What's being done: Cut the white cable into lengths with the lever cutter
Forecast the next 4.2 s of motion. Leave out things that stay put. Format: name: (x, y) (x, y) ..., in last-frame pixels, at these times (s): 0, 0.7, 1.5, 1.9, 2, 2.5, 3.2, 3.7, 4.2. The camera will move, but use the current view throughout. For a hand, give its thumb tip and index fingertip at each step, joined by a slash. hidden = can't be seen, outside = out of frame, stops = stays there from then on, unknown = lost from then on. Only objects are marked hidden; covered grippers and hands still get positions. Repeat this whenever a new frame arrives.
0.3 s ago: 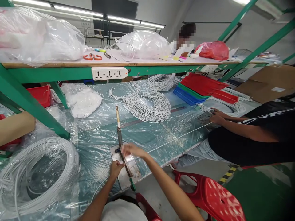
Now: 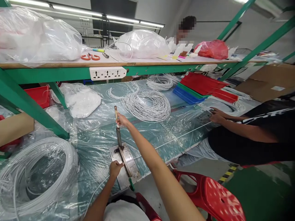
cutter lever with wooden handle: (118, 122) (142, 174) (142, 170) (142, 168) (134, 149) (117, 121) stops
white cable: (123, 164) (121, 164) (119, 167) (117, 164) (117, 166) (105, 167) (144, 179) (134, 172) (122, 170)
left hand: (123, 162)/(119, 167) (123, 162)/(119, 167) (123, 162)/(119, 167) (120, 162)/(118, 168) (120, 165)/(118, 169) (105, 156)/(106, 157) (130, 187)/(134, 196) unknown
right hand: (118, 112)/(114, 116) (144, 179)/(142, 170) unknown

